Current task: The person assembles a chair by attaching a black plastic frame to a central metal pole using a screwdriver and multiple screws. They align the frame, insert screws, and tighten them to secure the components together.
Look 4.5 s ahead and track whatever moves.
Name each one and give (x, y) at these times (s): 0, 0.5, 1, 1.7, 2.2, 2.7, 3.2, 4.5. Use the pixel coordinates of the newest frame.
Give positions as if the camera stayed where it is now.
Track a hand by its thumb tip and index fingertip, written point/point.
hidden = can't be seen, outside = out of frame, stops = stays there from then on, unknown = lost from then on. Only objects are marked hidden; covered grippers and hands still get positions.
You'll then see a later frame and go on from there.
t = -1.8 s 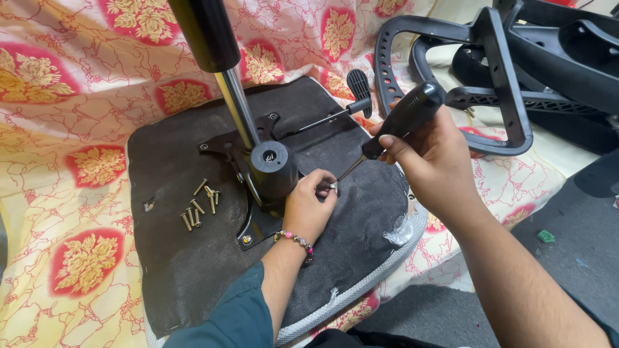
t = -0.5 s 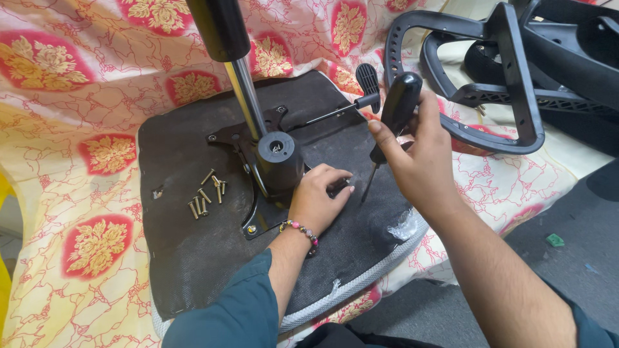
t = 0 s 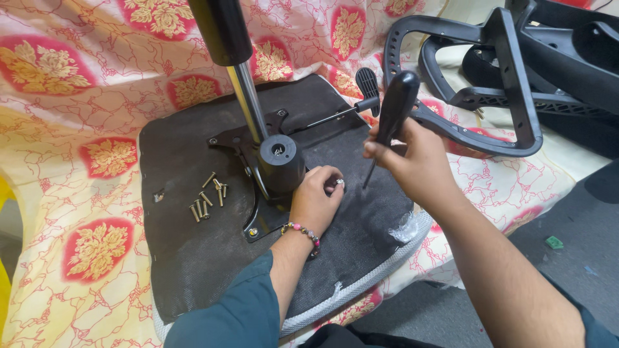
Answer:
black-handled screwdriver: (387, 129) (374, 120) (353, 120) (360, 117) (359, 115) (358, 110) (346, 123) (350, 117)
right hand: (368, 147)/(374, 131) (353, 137)/(359, 122) (347, 143)/(342, 127) (346, 139)/(346, 126) (348, 132)/(338, 128) (350, 130)/(338, 127) (329, 132)/(331, 126) (339, 130)/(350, 126)

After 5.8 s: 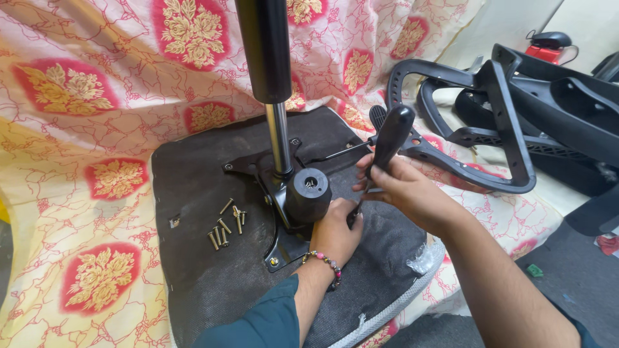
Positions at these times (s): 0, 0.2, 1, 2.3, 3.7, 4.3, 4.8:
black-handled screwdriver: (383, 158) (375, 159) (376, 159) (377, 155) (381, 157) (373, 149) (377, 154)
right hand: (372, 172)/(362, 166) (357, 175)/(366, 162) (371, 171)/(363, 162) (362, 166)/(358, 154) (361, 172)/(360, 157) (373, 159)/(360, 160) (374, 166)/(364, 160)

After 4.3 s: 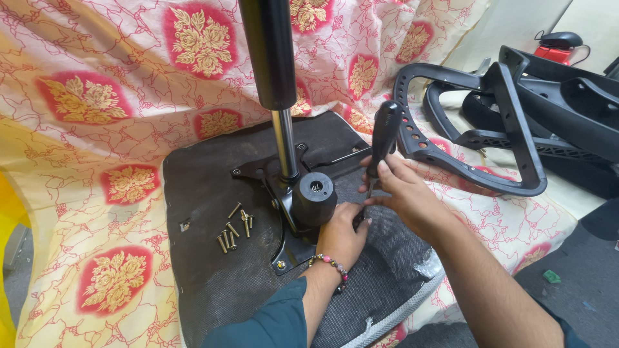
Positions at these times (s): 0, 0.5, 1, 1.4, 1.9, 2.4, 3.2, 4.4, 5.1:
black-handled screwdriver: (379, 155) (383, 160) (382, 164) (382, 163) (377, 162) (376, 161) (379, 162) (404, 166) (378, 209)
left hand: (370, 221)/(363, 210) (371, 221)/(364, 211) (369, 221)/(364, 211) (369, 222)/(364, 212) (370, 223)/(365, 212) (370, 223)/(366, 211) (371, 221)/(366, 212) (375, 224)/(366, 213) (375, 238)/(357, 199)
right hand: (379, 165)/(366, 165) (380, 172)/(370, 165) (376, 176)/(366, 166) (370, 173)/(366, 167) (371, 176)/(362, 170) (367, 172)/(362, 165) (368, 176)/(370, 171) (390, 160)/(384, 163) (379, 217)/(379, 197)

